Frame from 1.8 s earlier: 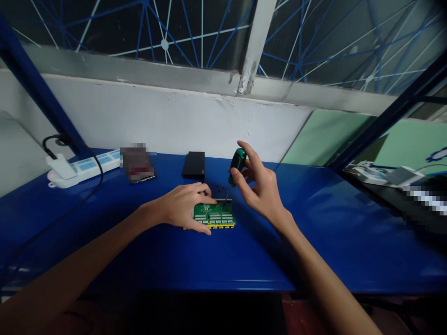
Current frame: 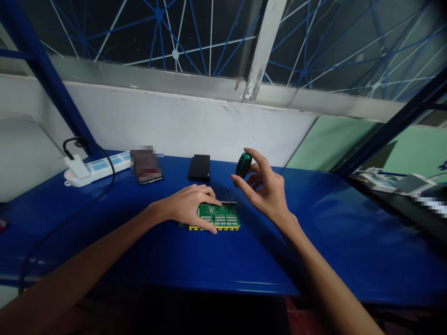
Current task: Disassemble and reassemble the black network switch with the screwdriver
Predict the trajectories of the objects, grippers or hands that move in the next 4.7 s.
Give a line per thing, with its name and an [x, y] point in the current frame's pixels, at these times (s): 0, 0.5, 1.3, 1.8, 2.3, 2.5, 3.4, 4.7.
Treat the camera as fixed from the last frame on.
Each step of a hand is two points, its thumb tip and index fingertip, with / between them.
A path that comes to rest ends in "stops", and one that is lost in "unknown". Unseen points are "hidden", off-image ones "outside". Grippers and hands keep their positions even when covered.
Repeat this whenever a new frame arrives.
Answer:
green and black screwdriver: [242, 168] [243, 167] [238, 174] [233, 178] [230, 179] [232, 178] [233, 177] [243, 172]
tiny dark screw: hidden hidden hidden hidden [200, 193] [201, 193] [202, 192] [215, 192]
left hand: [217, 233]/[221, 207] [217, 234]/[223, 207] [195, 188]/[197, 187] [196, 191]/[200, 191] [200, 192]/[201, 194] [199, 193]/[201, 195] [201, 195]/[205, 191] [215, 194]/[216, 196]
right hand: [236, 177]/[243, 150] [236, 177]/[245, 151] [230, 178]/[239, 164] [226, 181]/[233, 170] [224, 183]/[231, 171] [225, 183]/[232, 171] [226, 181]/[236, 168] [235, 171]/[245, 157]

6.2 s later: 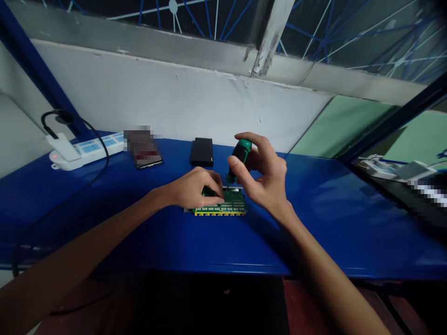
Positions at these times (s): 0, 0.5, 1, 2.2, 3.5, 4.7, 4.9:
right hand: [230, 162]/[235, 140] [231, 161]/[229, 140] [243, 156]/[234, 135] [231, 164]/[236, 139] [226, 166]/[231, 144] [236, 165]/[233, 135] [234, 165]/[229, 141]

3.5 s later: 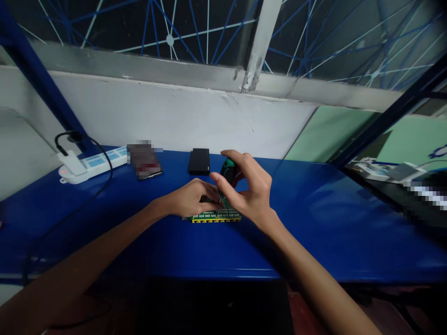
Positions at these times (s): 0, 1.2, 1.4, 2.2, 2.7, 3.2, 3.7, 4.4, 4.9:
left hand: [222, 209]/[226, 211] [222, 208]/[224, 210] [222, 208]/[225, 208] [222, 207]/[221, 208] [221, 202]/[217, 206] [221, 205]/[218, 208] stops
right hand: [216, 176]/[220, 156] [224, 174]/[220, 149] [223, 175]/[218, 154] [220, 177]/[218, 152] [221, 177]/[221, 146] [220, 177]/[217, 150] [224, 176]/[220, 150] stops

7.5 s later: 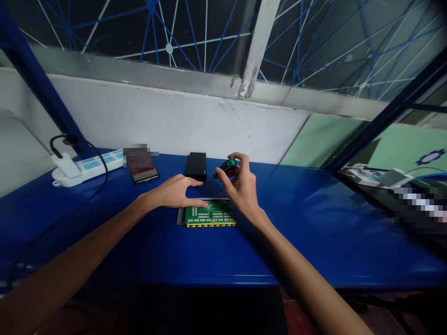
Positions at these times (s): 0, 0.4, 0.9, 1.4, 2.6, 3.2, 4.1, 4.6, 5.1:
green and black screwdriver: [225, 168] [230, 163] [231, 162] [231, 162] [230, 162] [229, 164] [218, 169] [216, 170] [209, 167]
tiny dark screw: hidden [202, 183] [200, 183] [201, 183] [202, 184] [208, 185] [202, 195] stops
left hand: [204, 206]/[205, 184] [204, 188]/[203, 181] [202, 185]/[202, 185] [202, 185]/[202, 186] [204, 186]/[204, 187] [209, 187]/[211, 189] [202, 200]/[205, 202] [202, 200]/[204, 202] [200, 200]/[201, 199]
right hand: [219, 170]/[227, 159] [224, 164]/[236, 153] [226, 161]/[239, 150] [226, 162]/[239, 150] [224, 163]/[237, 149] [224, 164]/[236, 147] [211, 174]/[218, 151] [210, 175]/[217, 152] [210, 174]/[210, 147]

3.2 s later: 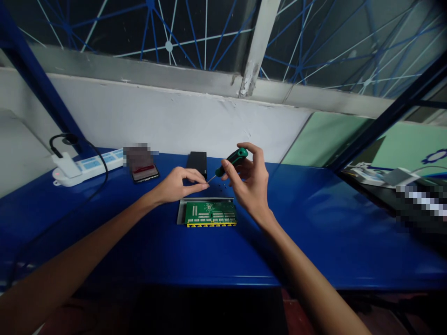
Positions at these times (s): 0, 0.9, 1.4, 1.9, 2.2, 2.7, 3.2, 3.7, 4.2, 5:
green and black screwdriver: [230, 163] [218, 168] [216, 169] [210, 166] [196, 165] [196, 163] [196, 162] [198, 164] [200, 166] [197, 164]
tiny dark screw: [208, 184] [202, 195] [202, 196] [200, 197] hidden hidden hidden hidden hidden hidden
left hand: [210, 187]/[211, 189] [203, 199]/[206, 202] [202, 200]/[204, 202] [201, 200]/[202, 199] [196, 197]/[198, 196] [197, 196]/[198, 193] [197, 195]/[196, 197] stops
right hand: [224, 163]/[236, 146] [211, 173]/[219, 150] [210, 175]/[217, 151] [210, 174]/[210, 146] [189, 167]/[189, 146] [192, 167]/[193, 144] [193, 171]/[195, 142] [191, 171]/[196, 144] stops

